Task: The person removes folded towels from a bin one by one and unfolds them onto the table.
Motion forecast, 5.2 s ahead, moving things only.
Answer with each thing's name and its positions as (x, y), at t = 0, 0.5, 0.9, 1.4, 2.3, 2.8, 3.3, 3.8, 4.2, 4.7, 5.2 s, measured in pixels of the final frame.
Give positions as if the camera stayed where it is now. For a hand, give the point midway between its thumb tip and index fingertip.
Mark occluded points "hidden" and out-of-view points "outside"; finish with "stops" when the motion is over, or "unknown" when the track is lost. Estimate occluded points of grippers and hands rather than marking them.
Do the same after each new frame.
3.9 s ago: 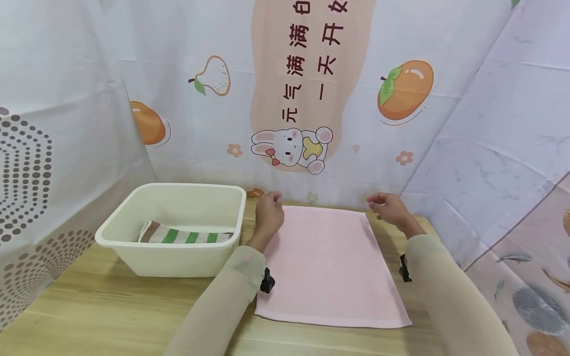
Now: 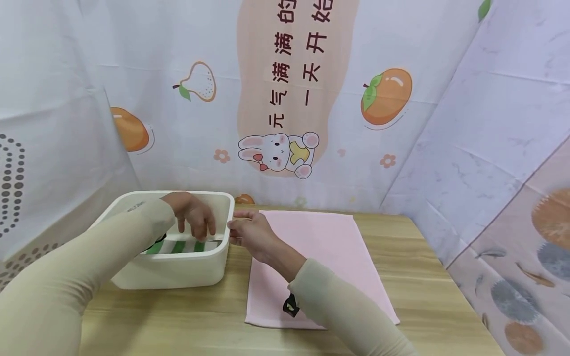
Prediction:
green and brown striped towel: (180, 247) (187, 244) (184, 243) (186, 241) (193, 229) (191, 208) (185, 169) (203, 131) (222, 132) (254, 166) (287, 219)
left hand: (204, 240) (195, 246) (192, 250) (192, 241) (180, 212) (180, 184) (181, 139) (194, 101) (215, 101) (249, 131) (288, 178)
right hand: (224, 220) (225, 220) (223, 220) (224, 220) (224, 220) (224, 220) (224, 220) (224, 219) (235, 219) (293, 220) (330, 232)

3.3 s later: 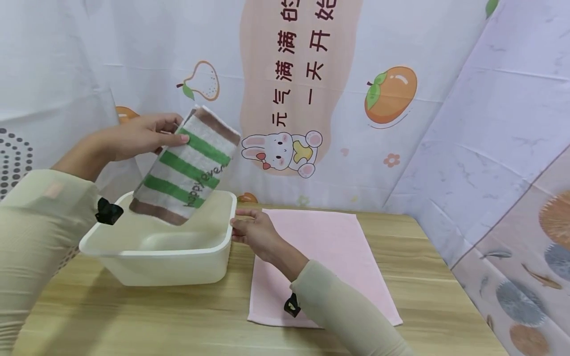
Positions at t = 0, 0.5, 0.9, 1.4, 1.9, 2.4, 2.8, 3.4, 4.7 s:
green and brown striped towel: (186, 166) (207, 130) (226, 130) (257, 162) (289, 214) (302, 253) (289, 262) (285, 265) (278, 267)
left hand: (184, 137) (197, 100) (218, 100) (251, 129) (290, 177) (297, 218) (273, 225) (272, 256) (258, 265)
right hand: (226, 218) (227, 217) (238, 218) (296, 220) (333, 232) (335, 233) (335, 234) (335, 237) (276, 249)

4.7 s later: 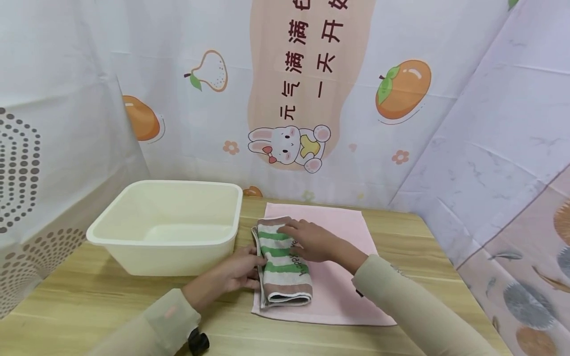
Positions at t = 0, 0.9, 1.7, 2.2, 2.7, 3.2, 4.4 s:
green and brown striped towel: (283, 262) (284, 263) (303, 262) (303, 262) (306, 259) (301, 268) (305, 263)
left hand: (264, 260) (262, 264) (263, 263) (269, 269) (266, 264) (256, 274) (265, 238)
right hand: (281, 244) (287, 248) (341, 254) (336, 246) (337, 252) (340, 267) (332, 247)

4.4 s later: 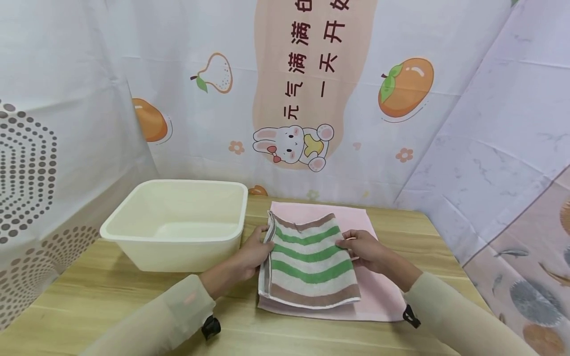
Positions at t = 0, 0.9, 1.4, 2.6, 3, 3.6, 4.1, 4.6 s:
green and brown striped towel: (309, 260) (297, 292) (288, 301) (286, 305) (286, 306) (286, 306) (284, 305) (293, 302)
left hand: (270, 236) (254, 260) (240, 280) (229, 299) stops
right hand: (336, 245) (339, 275) (333, 290) (240, 295) (244, 297) (255, 295) (292, 297) (340, 298)

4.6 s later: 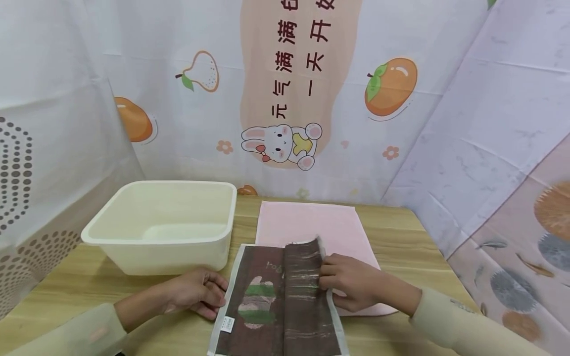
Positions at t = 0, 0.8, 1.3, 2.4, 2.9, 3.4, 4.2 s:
green and brown striped towel: (283, 302) (306, 301) (320, 301) (323, 302) stops
right hand: (330, 295) (393, 298) (427, 308) (423, 297) (430, 299) unknown

